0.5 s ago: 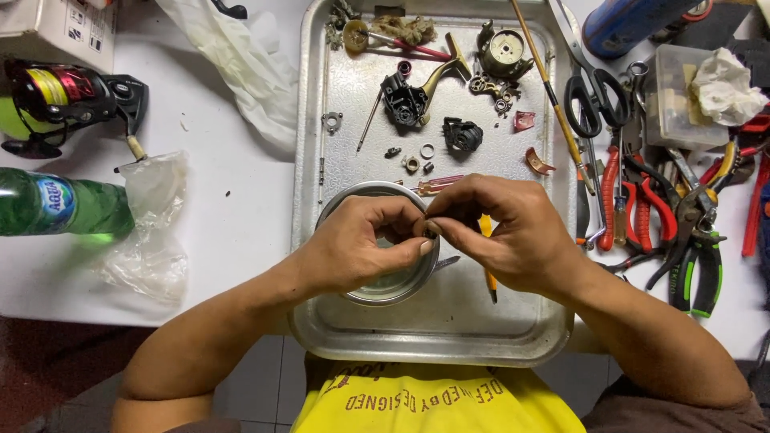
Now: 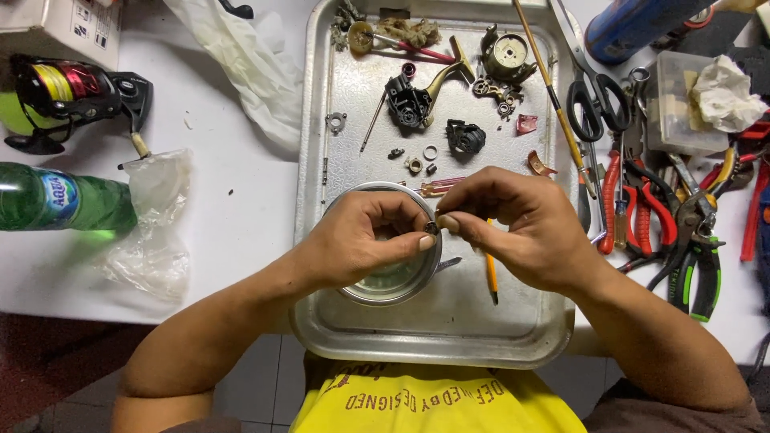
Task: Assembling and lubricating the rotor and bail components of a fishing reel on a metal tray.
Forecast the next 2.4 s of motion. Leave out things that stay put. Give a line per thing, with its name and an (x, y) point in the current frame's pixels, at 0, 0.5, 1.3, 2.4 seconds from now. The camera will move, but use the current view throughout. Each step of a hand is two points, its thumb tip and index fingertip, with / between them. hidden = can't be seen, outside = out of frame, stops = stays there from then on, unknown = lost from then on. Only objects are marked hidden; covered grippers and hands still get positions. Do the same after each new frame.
left hand: (428, 241)/(428, 237) (433, 247)/(438, 231) (432, 245)/(437, 227) (440, 238)/(453, 222)
right hand: (447, 221)/(437, 202) (446, 229)/(446, 226) (440, 235)/(443, 249) (447, 227)/(459, 238)

